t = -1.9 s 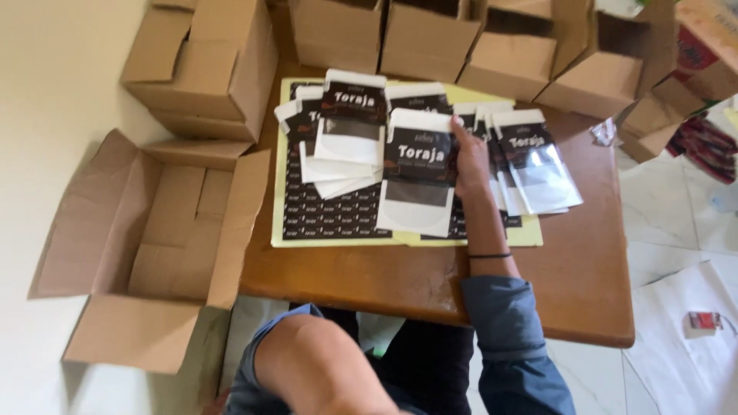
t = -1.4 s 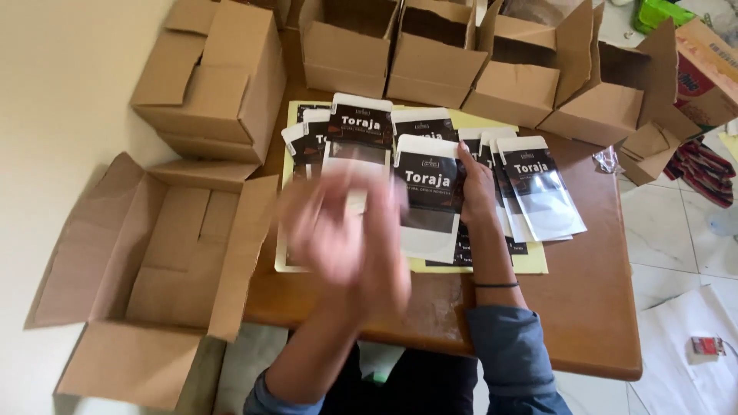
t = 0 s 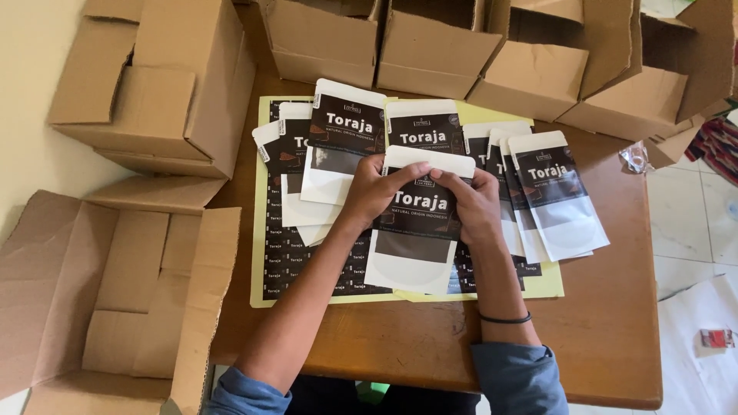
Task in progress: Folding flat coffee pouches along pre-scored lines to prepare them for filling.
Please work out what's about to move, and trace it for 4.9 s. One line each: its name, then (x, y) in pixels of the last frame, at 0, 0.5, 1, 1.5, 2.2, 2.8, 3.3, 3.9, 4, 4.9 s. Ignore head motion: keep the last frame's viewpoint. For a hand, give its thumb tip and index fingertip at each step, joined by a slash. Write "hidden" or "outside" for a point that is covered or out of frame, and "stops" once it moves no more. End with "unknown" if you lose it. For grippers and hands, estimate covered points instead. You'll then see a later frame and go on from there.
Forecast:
left hand: (424, 166)/(414, 171) (426, 168)/(416, 173) (428, 163)/(418, 170) (425, 161)/(414, 166) (404, 149)/(402, 179) (384, 139)/(389, 179) (384, 133)/(395, 173) (386, 134)/(400, 172) (387, 134)/(399, 172) (418, 148)/(416, 175)
right hand: (425, 167)/(434, 178) (427, 164)/(434, 175) (433, 161)/(438, 171) (432, 163)/(437, 169) (441, 159)/(441, 169) (458, 153)/(446, 170) (458, 146)/(441, 173) (454, 152)/(442, 173) (455, 152)/(443, 173) (438, 160)/(438, 174)

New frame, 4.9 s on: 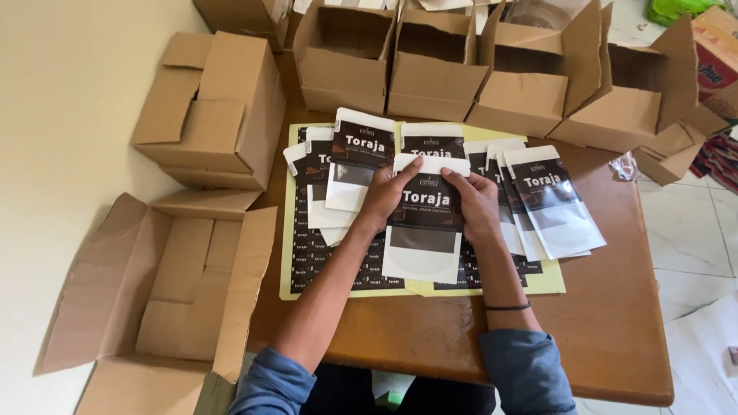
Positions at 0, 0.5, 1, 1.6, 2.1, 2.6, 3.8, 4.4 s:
black and white Toraja coffee pouch: (427, 216) (425, 218) (422, 217) (420, 218) (423, 219) (423, 220) (423, 216) (426, 198)
left hand: (421, 154)/(421, 178) (428, 168)/(420, 174) (426, 169)/(422, 173) (422, 175)/(416, 177) (430, 175)/(422, 178) (425, 171)/(419, 186) (398, 151)/(409, 180) (418, 171)/(411, 177)
right hand: (440, 166)/(440, 179) (434, 169)/(439, 182) (432, 171)/(438, 181) (428, 177)/(441, 163) (434, 177)/(447, 161) (437, 177)/(451, 158) (455, 157)/(441, 181) (436, 168)/(441, 178)

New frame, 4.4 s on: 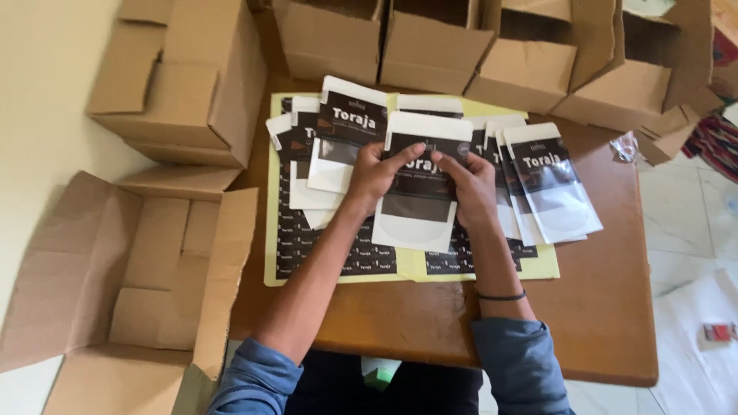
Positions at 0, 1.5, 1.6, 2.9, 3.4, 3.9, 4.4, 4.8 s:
black and white Toraja coffee pouch: (421, 181) (419, 152) (418, 152) (430, 133) (427, 130) stops
left hand: (413, 151)/(405, 157) (423, 145)/(403, 161) (423, 143)/(402, 159) (430, 154)/(423, 154) (428, 146)/(420, 151) (427, 151)/(420, 148) (425, 151)/(418, 152) (426, 152)/(419, 155)
right hand: (433, 149)/(438, 160) (418, 154)/(427, 160) (418, 154)/(427, 160) (428, 155)/(435, 159) (470, 139)/(461, 157) (467, 139)/(451, 159) (436, 151)/(435, 158) (429, 158)/(433, 153)

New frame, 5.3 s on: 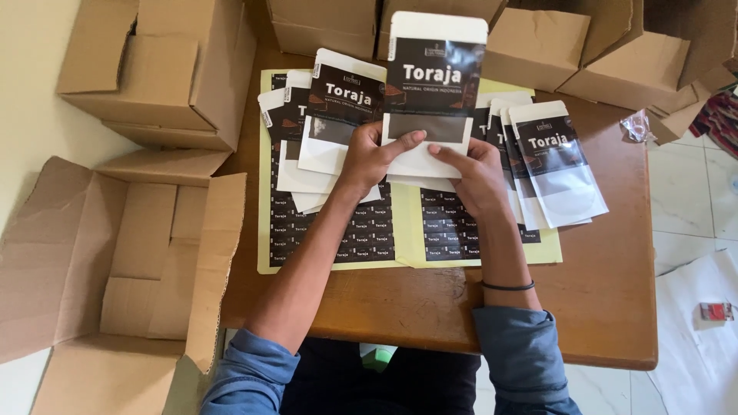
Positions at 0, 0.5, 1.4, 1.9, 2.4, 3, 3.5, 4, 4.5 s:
black and white Toraja coffee pouch: (431, 96) (436, 91) (442, 84) (436, 78) (429, 75) (442, 70) (442, 67) (434, 76) (436, 75)
left hand: (428, 136)/(420, 133) (429, 141)/(419, 140) (429, 161)/(421, 144) (430, 156)/(420, 146) (430, 150)/(421, 143) (429, 135)/(420, 137) (420, 126)/(420, 131) (428, 131)/(422, 131) (416, 125)/(418, 135)
right hand: (428, 144)/(435, 138) (423, 157)/(431, 144) (426, 164)/(433, 144) (431, 157)/(436, 143) (430, 148)/(434, 136) (433, 134)/(438, 132) (450, 124)/(445, 123) (441, 134)/(439, 128) (457, 121)/(441, 119)

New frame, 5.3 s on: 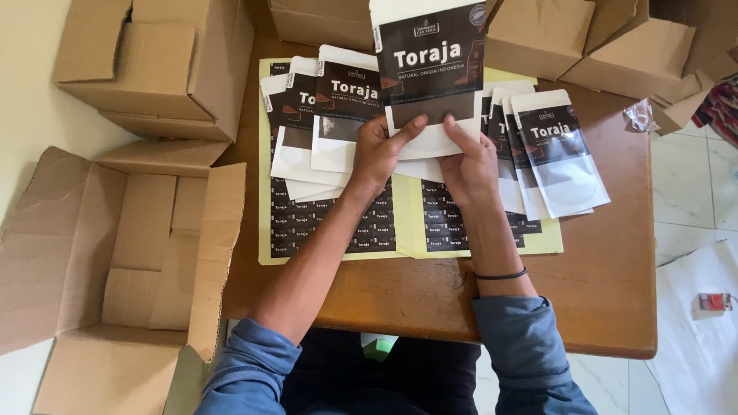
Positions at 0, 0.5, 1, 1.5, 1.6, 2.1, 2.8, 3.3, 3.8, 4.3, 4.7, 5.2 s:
black and white Toraja coffee pouch: (430, 76) (443, 80) (442, 83) (432, 92) (433, 91) (433, 92) (438, 87) (439, 82) (439, 84) (440, 77) (443, 73) (437, 66)
left hand: (432, 118)/(423, 116) (420, 112)/(419, 126) (409, 107)/(415, 126) (437, 125)/(423, 117) (436, 123)/(422, 117) (412, 103)/(409, 129) (405, 105)/(407, 132) (408, 113)/(409, 134) (431, 115)/(422, 127) (431, 117)/(421, 128) (409, 105)/(412, 125) (420, 110)/(418, 130)
right hand: (443, 122)/(445, 115) (452, 124)/(449, 116) (465, 109)/(448, 110) (431, 131)/(445, 116) (432, 126)/(442, 119) (456, 119)/(454, 126) (467, 116)/(457, 122) (460, 116)/(454, 120) (452, 114)/(449, 117) (439, 117)/(445, 115) (458, 113)/(452, 117) (450, 117)/(445, 116)

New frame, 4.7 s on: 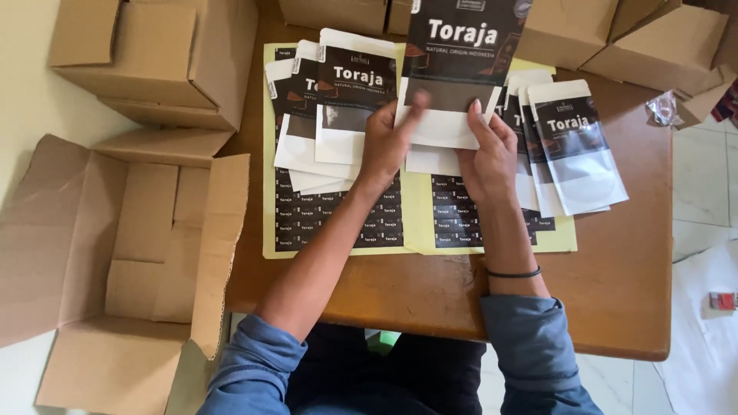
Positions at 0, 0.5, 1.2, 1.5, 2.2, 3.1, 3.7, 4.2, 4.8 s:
black and white Toraja coffee pouch: (459, 60) (453, 53) (446, 44) (446, 47) (456, 51) (454, 67) (459, 81) (455, 83) (452, 94)
left hand: (422, 95)/(424, 116) (434, 100)/(430, 121) (435, 102)/(433, 108) (447, 115)/(436, 115) (450, 120)/(435, 111) (446, 114)/(435, 111) (452, 114)/(438, 108) (442, 114)/(433, 94) (418, 98)/(418, 126)
right hand: (474, 103)/(466, 108) (464, 108)/(459, 106) (464, 116)/(468, 111) (464, 113)/(469, 108) (453, 118)/(464, 107) (460, 112)/(464, 108) (449, 116)/(460, 106) (465, 110)/(471, 97) (486, 107)/(483, 116)

